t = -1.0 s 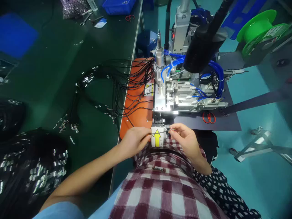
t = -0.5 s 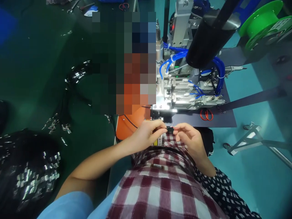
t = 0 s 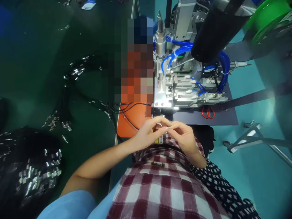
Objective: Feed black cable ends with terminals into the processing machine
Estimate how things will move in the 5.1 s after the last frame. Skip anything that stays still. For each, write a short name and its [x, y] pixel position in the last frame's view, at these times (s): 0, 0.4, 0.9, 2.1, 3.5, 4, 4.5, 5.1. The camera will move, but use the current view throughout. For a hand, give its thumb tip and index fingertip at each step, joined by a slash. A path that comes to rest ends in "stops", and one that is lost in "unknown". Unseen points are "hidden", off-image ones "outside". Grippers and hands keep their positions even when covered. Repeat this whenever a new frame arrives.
left hand: [170, 128]/[170, 127] [169, 125]/[169, 126] [167, 127]/[165, 127] [166, 126]/[166, 125] [164, 124]/[161, 127] [165, 124]/[161, 127] [165, 123]/[161, 126] [166, 124]/[164, 125]
right hand: [167, 130]/[169, 131] [165, 129]/[167, 132] [170, 127]/[170, 127] [169, 129]/[169, 131] [162, 128]/[163, 130] [164, 124]/[165, 126] [164, 124]/[165, 123] [165, 124]/[167, 128]

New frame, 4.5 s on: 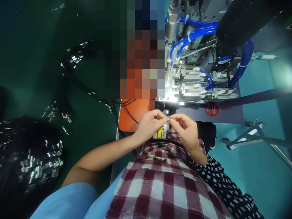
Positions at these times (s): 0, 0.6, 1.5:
right hand: [169, 120]/[169, 119] [170, 120]/[172, 124] [166, 122]/[167, 125]

